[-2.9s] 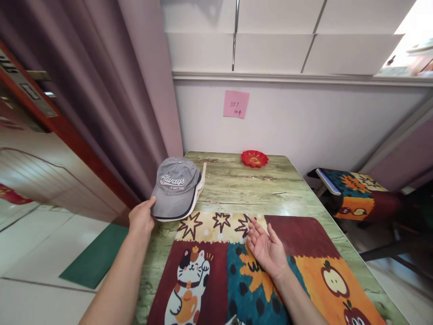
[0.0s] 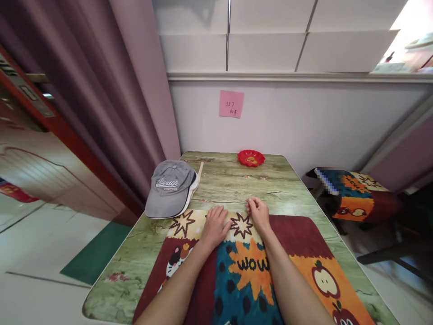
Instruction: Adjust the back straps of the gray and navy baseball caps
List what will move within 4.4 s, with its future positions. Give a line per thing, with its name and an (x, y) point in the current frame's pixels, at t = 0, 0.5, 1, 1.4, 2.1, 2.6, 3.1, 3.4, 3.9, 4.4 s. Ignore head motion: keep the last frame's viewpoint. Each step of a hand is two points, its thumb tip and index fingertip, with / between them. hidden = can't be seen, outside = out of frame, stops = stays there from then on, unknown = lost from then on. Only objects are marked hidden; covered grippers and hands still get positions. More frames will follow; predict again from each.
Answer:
gray baseball cap with 'Always' lettering: (170, 188) (170, 188) (173, 188) (174, 181) (245, 159) (238, 194) (233, 194) (234, 195) (237, 177) (239, 173)
left hand: (230, 222)/(230, 213) (199, 180)/(196, 173) (173, 165)/(173, 165) (171, 153)/(172, 154) (228, 161)/(231, 160) (222, 192)/(225, 190) (235, 200)/(232, 197) (229, 195)/(229, 195) (229, 175)/(230, 175) (233, 173)/(233, 175)
right hand: (249, 199)/(247, 203) (245, 201)/(244, 205) (244, 201)/(243, 206) (244, 200)/(243, 204) (260, 189)/(263, 180) (253, 189)/(252, 185) (234, 190)/(233, 190) (240, 197)/(239, 197) (245, 176)/(245, 177) (255, 167)/(255, 169)

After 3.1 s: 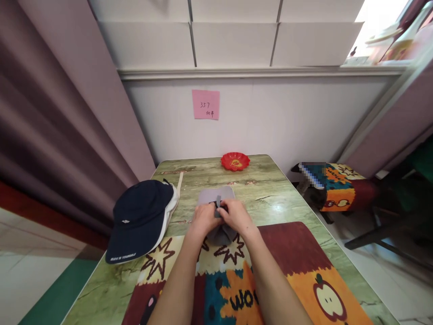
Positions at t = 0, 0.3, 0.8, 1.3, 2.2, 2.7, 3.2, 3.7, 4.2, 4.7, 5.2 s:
gray baseball cap with 'Always' lettering: (219, 215) (220, 214) (219, 198) stops
left hand: (222, 218)/(218, 214) (215, 213)/(214, 213) (211, 193)/(213, 191) (215, 192)/(216, 192) (226, 198)/(227, 191) (224, 195)/(227, 189) (220, 193)/(218, 188) (218, 193)/(216, 188) (222, 195)/(219, 189) (222, 197)/(220, 191) (223, 198)/(224, 190)
right hand: (219, 208)/(219, 207) (228, 212)/(227, 213) (230, 191)/(230, 191) (240, 181)/(240, 182) (228, 187)/(230, 195) (226, 186)/(228, 194) unknown

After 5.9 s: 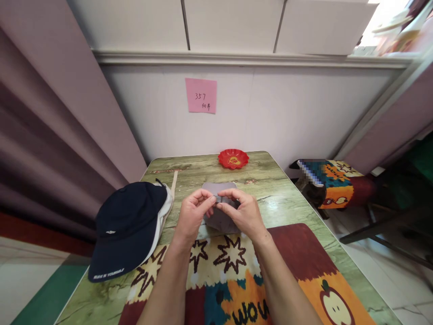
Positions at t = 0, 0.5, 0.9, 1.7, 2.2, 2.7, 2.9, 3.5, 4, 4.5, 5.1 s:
left hand: (217, 198)/(213, 202) (206, 194)/(202, 198) (215, 197)/(214, 192) (220, 200)/(214, 205) (223, 200)/(218, 203) (221, 202)/(216, 206) (222, 201)/(218, 205) (226, 204)/(220, 206) (226, 206)/(222, 209) (225, 207)/(221, 212) (226, 206)/(220, 212)
right hand: (219, 204)/(218, 197) (220, 205)/(218, 196) (224, 201)/(222, 193) (230, 199)/(224, 200) (228, 198)/(229, 201) (228, 196)/(230, 204) (226, 199)/(230, 206) (226, 207)/(231, 211) (225, 208)/(232, 210) (224, 212)/(231, 213) (223, 209)/(230, 209)

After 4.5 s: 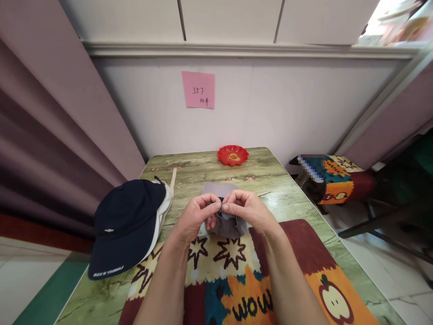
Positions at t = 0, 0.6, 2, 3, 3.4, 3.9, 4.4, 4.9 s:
left hand: (224, 204)/(220, 209) (224, 203)/(219, 209) (219, 200)/(214, 207) (220, 197)/(216, 203) (217, 199)/(211, 206) (211, 195)/(210, 194) (214, 198)/(211, 205) (219, 203)/(218, 196)
right hand: (222, 210)/(230, 210) (222, 206)/(229, 206) (217, 208)/(218, 204) (218, 204)/(217, 197) (217, 205)/(216, 198) (218, 204)/(214, 195) (222, 205)/(224, 213) (228, 191)/(228, 198)

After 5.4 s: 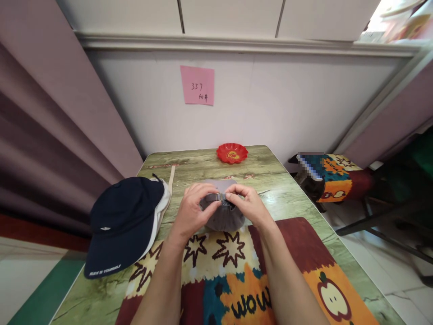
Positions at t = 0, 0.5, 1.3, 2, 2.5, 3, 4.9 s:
gray baseball cap with 'Always' lettering: (223, 206) (222, 206) (222, 206) (220, 206) (222, 206) (221, 209) (214, 220)
left hand: (219, 201)/(220, 195) (222, 202)/(221, 194) (222, 201)/(221, 193) (215, 196)/(211, 190) (217, 200)/(214, 203) (208, 199)/(210, 202) unknown
right hand: (226, 195)/(226, 199) (224, 193)/(224, 199) (223, 196)/(222, 190) (221, 195)/(222, 183) (226, 198)/(225, 204) (230, 212)/(226, 199) (242, 187)/(222, 183)

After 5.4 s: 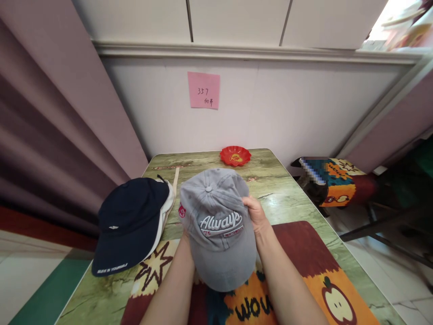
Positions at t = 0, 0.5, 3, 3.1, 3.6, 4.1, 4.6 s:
gray baseball cap with 'Always' lettering: (218, 225) (224, 208) (204, 207) (220, 205) (282, 154) (287, 187) (285, 189)
right hand: (237, 200)/(232, 194) (242, 190)/(239, 186) (234, 226)/(231, 218) (250, 207)/(246, 203) (303, 170)/(303, 171) (303, 207)/(305, 206) (302, 209)/(305, 210)

